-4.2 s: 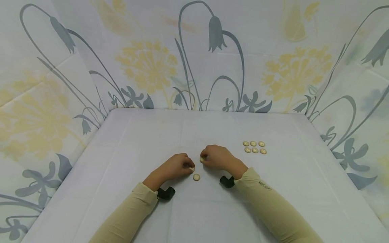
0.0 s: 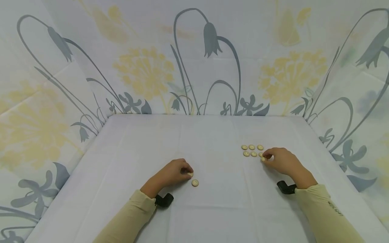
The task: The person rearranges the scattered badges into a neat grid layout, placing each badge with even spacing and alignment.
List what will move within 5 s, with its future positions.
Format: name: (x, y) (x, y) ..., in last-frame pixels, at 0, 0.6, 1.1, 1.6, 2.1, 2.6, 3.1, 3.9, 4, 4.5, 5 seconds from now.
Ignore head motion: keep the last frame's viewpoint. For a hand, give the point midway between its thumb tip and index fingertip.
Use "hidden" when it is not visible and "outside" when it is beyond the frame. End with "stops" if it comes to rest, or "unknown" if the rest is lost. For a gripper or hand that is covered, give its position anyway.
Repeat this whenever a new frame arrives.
right hand: (263, 159) (264, 162) (263, 160) (247, 160) (231, 164) (221, 167) (212, 170) (204, 174) (203, 175) (197, 179) (195, 181)

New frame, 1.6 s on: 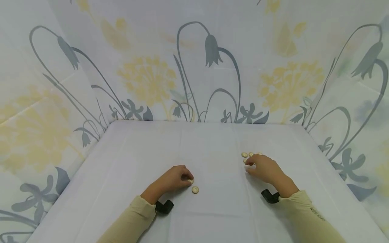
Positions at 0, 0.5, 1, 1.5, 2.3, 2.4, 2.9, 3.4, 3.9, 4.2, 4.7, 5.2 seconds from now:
round gold badge: (195, 190) (195, 190) (195, 190) (195, 190) (195, 190) (195, 190) (195, 190) (194, 189) (194, 189) (196, 188) (199, 185) (207, 181)
right hand: (247, 167) (231, 171) (221, 174) (212, 177) (204, 181) (203, 182) (198, 186) (195, 188) (195, 189) (197, 188) (201, 185) (208, 182)

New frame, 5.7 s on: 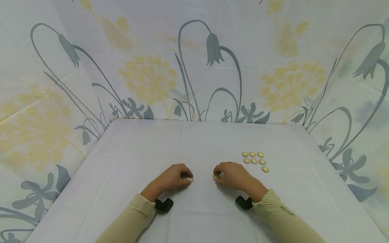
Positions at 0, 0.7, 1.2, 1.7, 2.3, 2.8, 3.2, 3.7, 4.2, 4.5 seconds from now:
round gold badge: (216, 177) (228, 172) (236, 170) (245, 170) (253, 169) (256, 168) stops
round gold badge: (190, 179) (190, 179) (190, 179) (190, 179) (190, 179) (189, 179) (189, 179) (190, 179) (194, 177) (199, 174)
left hand: (194, 179) (194, 180) (193, 179) (194, 180) (194, 180) (193, 180) (193, 180) (194, 179) (198, 177) (203, 175)
right hand: (217, 177) (228, 172) (237, 169) (245, 169) (253, 169) (256, 168) stops

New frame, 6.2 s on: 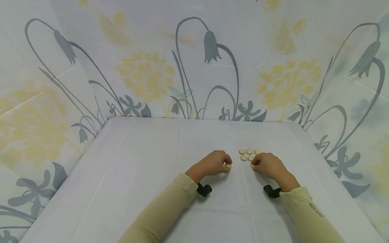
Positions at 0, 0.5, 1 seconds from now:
round gold badge: (229, 165) (236, 165) hidden

